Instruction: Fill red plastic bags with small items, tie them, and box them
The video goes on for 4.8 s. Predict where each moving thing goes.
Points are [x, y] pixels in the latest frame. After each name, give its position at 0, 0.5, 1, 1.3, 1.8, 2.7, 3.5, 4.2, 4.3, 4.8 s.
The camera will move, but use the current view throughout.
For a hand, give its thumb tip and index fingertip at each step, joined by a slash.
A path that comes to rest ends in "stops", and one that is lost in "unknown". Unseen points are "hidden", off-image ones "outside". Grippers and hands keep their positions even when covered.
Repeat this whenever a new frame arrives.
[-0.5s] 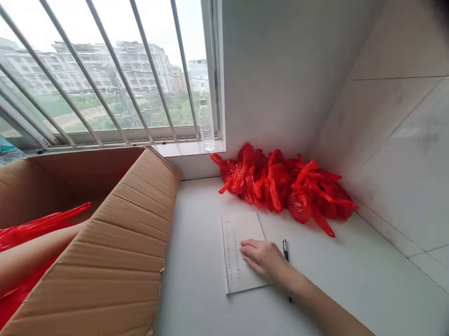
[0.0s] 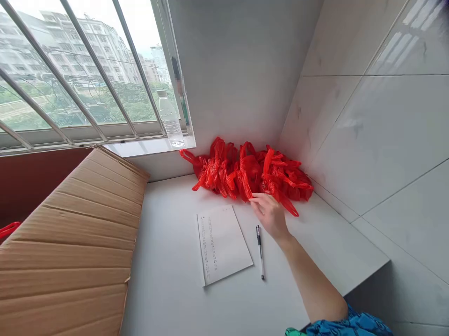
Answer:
red plastic bag of small items: [276, 181] [267, 182] [211, 255] [213, 255] [202, 252] [217, 251] stops
right hand: [253, 207]/[248, 204] [270, 196]/[268, 188] [231, 232]/[225, 230] [224, 253]/[217, 241] [227, 238]/[225, 235] [233, 237]/[232, 236] [217, 256]/[216, 230] [218, 256]/[216, 231] unknown

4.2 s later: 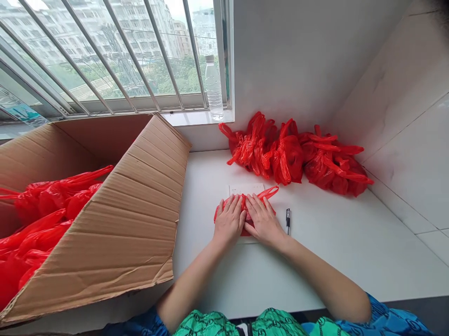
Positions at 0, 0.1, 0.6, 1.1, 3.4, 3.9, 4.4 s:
red plastic bag of small items: [243, 214] [243, 214] [243, 215] [247, 222] hidden hidden hidden
red plastic bag of small items: hidden hidden hidden hidden [286, 151] [286, 151] [284, 163]

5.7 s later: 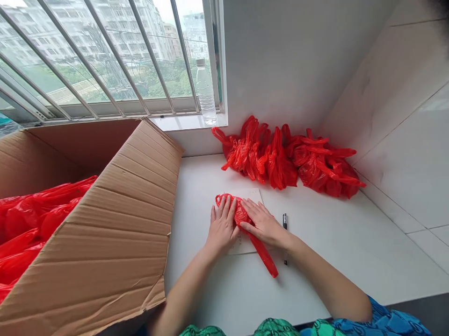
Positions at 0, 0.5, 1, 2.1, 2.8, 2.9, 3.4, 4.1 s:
left hand: [238, 222]/[237, 201] [228, 216]/[231, 212] [224, 212]/[219, 199] [224, 213]/[229, 209] [222, 212]/[219, 212] [227, 211]/[225, 205] [242, 218]/[241, 203] [242, 219]/[241, 205]
right hand: [241, 225]/[240, 202] [256, 217]/[246, 207] [254, 211]/[246, 213] [261, 201]/[261, 203] [272, 195]/[267, 194] [270, 197]/[265, 187] [245, 219]/[240, 205] [245, 220]/[240, 205]

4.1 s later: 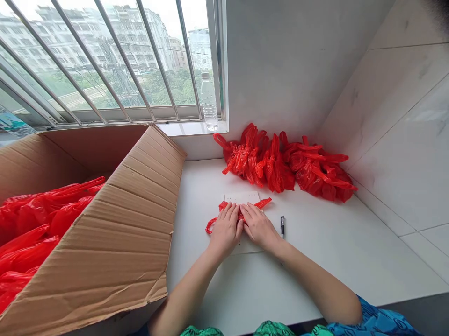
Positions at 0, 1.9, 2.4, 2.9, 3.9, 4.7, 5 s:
red plastic bag of small items: [238, 214] outside [56, 173] [96, 189] [96, 178] stops
left hand: [242, 221]/[241, 207] outside [56, 154]/[55, 159] [100, 178]/[102, 173] [238, 248]/[241, 249] [238, 243]/[240, 247] [238, 241]/[241, 242]
right hand: [244, 222]/[240, 207] [237, 256]/[233, 259] unknown

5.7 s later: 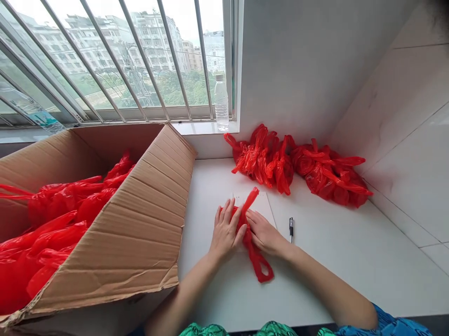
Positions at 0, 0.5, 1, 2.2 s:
red plastic bag of small items: [243, 227] [247, 228] [248, 223] [260, 246]
left hand: [242, 225]/[242, 207] [243, 224]/[244, 209] [237, 223]/[235, 212] [266, 248]/[257, 222]
right hand: [246, 230]/[237, 214] [246, 229]/[237, 214] [256, 213]/[247, 218] [267, 213]/[264, 214]

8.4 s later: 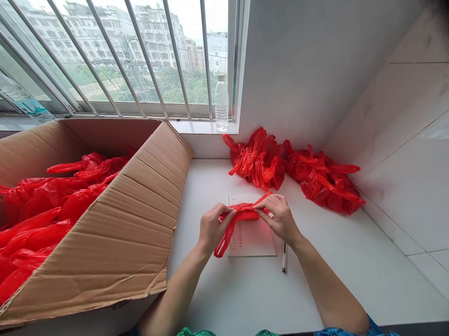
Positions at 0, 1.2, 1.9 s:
red plastic bag of small items: [243, 212] [246, 222] [247, 222]
right hand: [257, 209]/[255, 211] [260, 211]/[258, 211] [263, 220]/[262, 221]

